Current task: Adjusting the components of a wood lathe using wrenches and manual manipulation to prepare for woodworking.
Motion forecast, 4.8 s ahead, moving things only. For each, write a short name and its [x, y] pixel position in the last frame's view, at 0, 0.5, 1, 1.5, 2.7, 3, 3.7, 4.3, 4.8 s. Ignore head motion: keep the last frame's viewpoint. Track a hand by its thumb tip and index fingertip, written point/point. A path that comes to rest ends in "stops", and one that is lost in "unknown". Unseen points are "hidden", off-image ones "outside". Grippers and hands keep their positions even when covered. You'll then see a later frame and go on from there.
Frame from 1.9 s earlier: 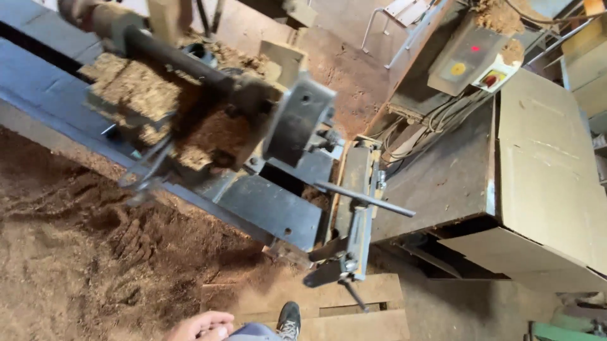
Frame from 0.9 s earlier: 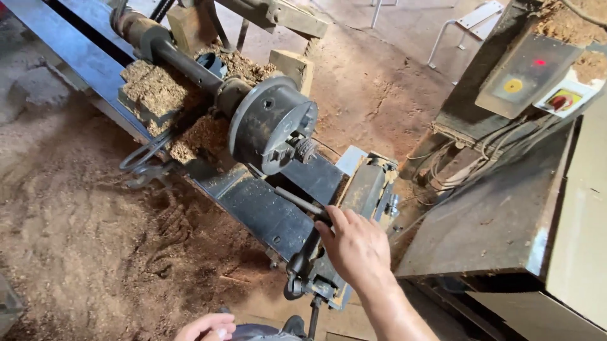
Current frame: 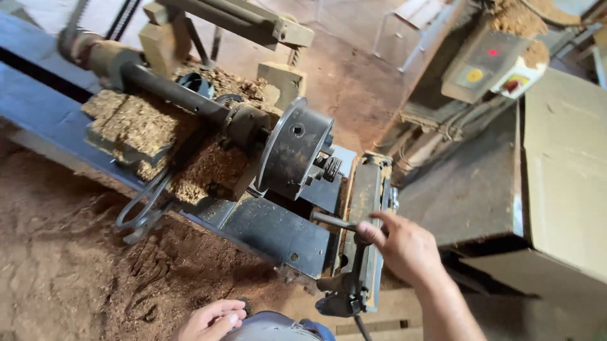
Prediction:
round metal lathe chuck: [296, 150] [296, 150] [296, 150] [296, 150] [296, 150] [296, 150] [296, 150] [289, 157] [285, 142]
left hand: [236, 313]/[244, 304] [240, 297]/[247, 293] [259, 298]/[266, 295] [251, 305]/[260, 300] [193, 283]/[194, 260] [143, 227]/[113, 199] [134, 219]/[134, 193] [133, 222]/[128, 210] [133, 220]/[130, 209]
right hand: [357, 224]/[370, 219] [331, 167]/[340, 156] [329, 174]/[338, 156] [333, 172]/[338, 158] [329, 163]/[344, 149] [328, 170]/[343, 150] [275, 164]/[288, 133] [252, 123]/[268, 109] [229, 156]/[235, 147]

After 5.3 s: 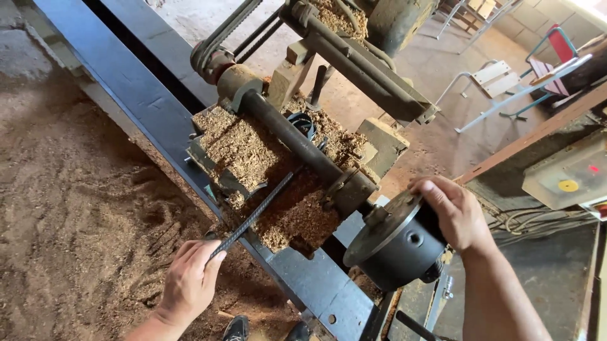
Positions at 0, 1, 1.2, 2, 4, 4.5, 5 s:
round metal lathe chuck: [398, 242] [395, 245] [396, 241] [389, 252] stops
looped rebar rod: [251, 218] [257, 226] [253, 232] [246, 242] [238, 247] stops
left hand: [222, 258]/[219, 245] [230, 267]/[227, 252] [230, 269]/[228, 253] [227, 277]/[226, 264] unknown
right hand: [423, 183]/[409, 194] [424, 188]/[416, 201] [426, 177]/[413, 192] [389, 221]/[399, 222] [386, 225]/[392, 226] stops

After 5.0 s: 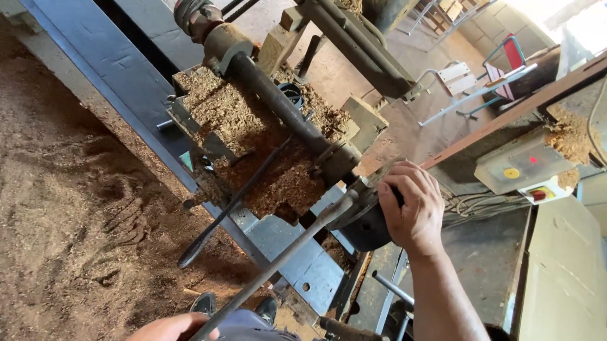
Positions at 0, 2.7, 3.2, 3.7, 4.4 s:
long open-ended wrench: [280, 260] hidden hidden [295, 245] [297, 242]

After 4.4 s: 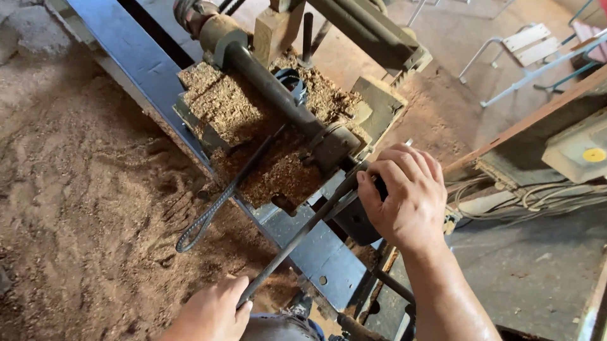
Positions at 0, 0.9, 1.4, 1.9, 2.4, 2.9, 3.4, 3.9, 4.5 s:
round metal lathe chuck: [365, 207] [383, 196] stops
T-shaped metal tool rest: [398, 289] [398, 289] [398, 289] [398, 289] [398, 289] [398, 289] [422, 301] [438, 310] [420, 308]
long open-ended wrench: [299, 237] [302, 234] [305, 225] [307, 220] [297, 223] [270, 244] [299, 225] [303, 233] [311, 239]
left hand: [249, 306]/[245, 292] [244, 320]/[244, 314] [255, 292]/[264, 284] [267, 264]/[278, 237] [270, 255]/[269, 260] [235, 283]/[229, 281] [274, 250]/[271, 234] [276, 258]/[280, 242] [219, 300]/[223, 285]
right hand: [362, 170]/[370, 169] [247, 292]/[252, 295] [256, 276]/[258, 277] [261, 262]/[259, 257] [232, 290]/[222, 267] [423, 275]/[431, 272] [423, 275]/[431, 286] [423, 277]/[434, 292] [423, 278]/[425, 300]

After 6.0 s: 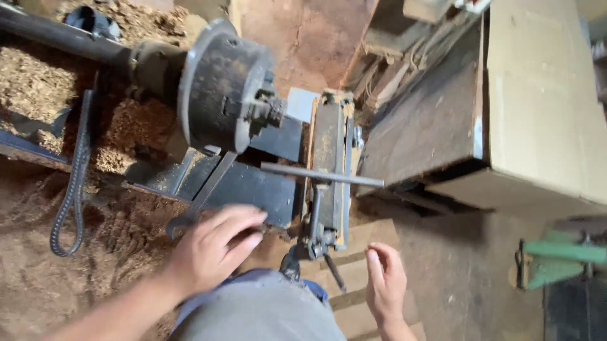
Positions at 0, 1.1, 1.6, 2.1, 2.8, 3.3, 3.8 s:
T-shaped metal tool rest: [322, 176] [318, 178] [321, 172] [310, 178] [267, 229] [262, 255] [301, 296]
coil-spring shock absorber lever: [292, 263] [320, 301] hidden hidden [368, 270] [365, 288] [374, 277]
left hand: [257, 238]/[265, 218] [296, 171]/[298, 179] [302, 166]/[300, 175] [292, 175]/[289, 178] [270, 294]/[255, 247] [287, 258]/[273, 240] [332, 298]/[293, 278]
right hand: [372, 253]/[369, 247] [298, 338]/[319, 328] unknown

